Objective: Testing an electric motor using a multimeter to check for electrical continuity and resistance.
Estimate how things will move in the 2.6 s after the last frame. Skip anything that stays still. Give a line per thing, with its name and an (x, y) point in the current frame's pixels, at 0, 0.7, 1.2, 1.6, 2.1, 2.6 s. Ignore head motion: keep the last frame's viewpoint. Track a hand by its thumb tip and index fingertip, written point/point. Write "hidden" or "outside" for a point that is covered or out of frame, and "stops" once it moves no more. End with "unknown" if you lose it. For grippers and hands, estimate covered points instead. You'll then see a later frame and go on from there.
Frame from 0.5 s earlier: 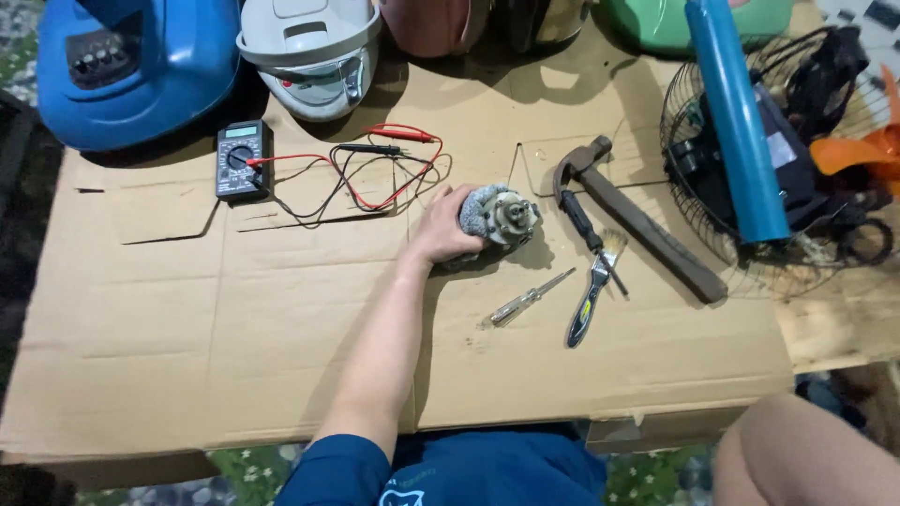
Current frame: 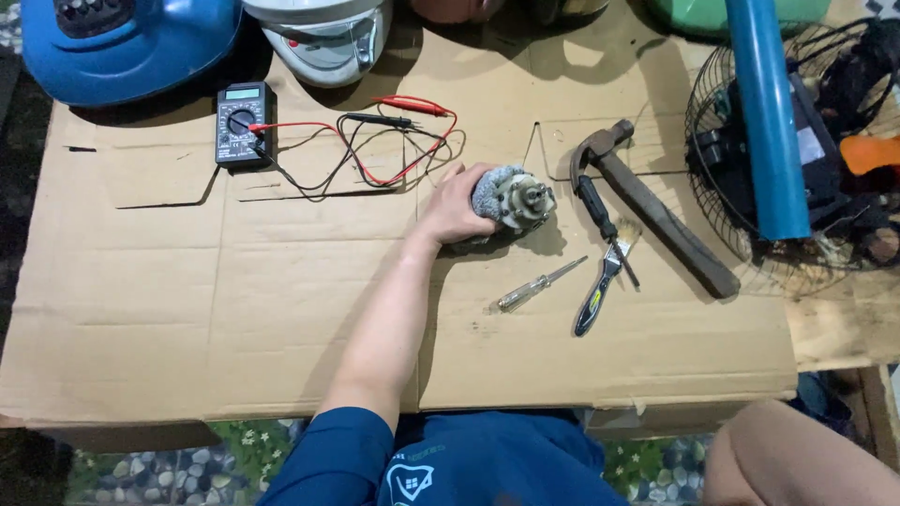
black-handled screwdriver: (607, 231) (607, 231) (610, 216) (643, 181) (607, 155) (596, 145)
right hand: (818, 476)/outside (631, 269)/(628, 257) (604, 225)/(609, 193) (617, 196)/(632, 147) (586, 155)/(588, 151) (579, 160)/(581, 170)

